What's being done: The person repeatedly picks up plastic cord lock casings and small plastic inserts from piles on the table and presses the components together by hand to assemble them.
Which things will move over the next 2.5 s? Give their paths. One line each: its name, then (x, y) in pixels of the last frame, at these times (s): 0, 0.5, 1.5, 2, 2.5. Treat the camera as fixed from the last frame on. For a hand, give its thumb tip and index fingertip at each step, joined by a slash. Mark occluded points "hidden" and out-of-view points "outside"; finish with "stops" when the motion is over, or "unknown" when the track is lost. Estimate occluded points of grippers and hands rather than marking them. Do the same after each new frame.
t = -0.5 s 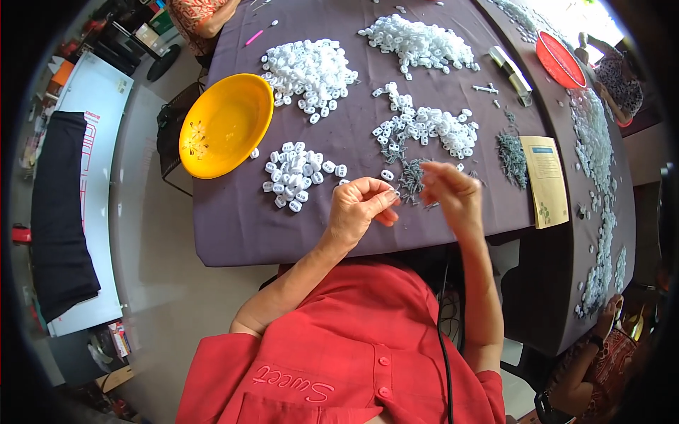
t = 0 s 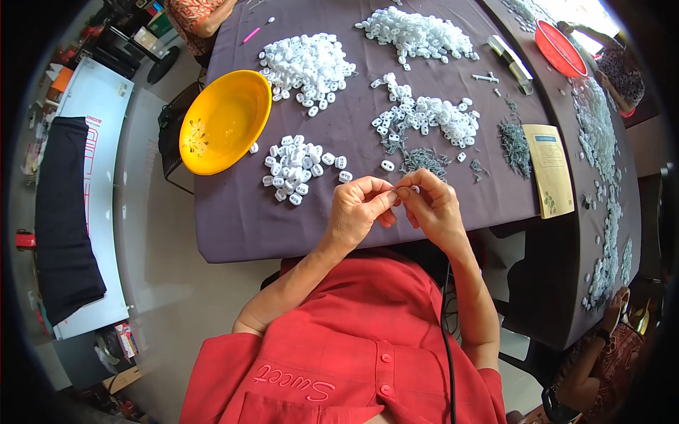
right hand: (405, 190)/(401, 190) (414, 188)/(412, 178) (422, 185)/(417, 175) (415, 190)/(407, 178) (420, 184)/(410, 173)

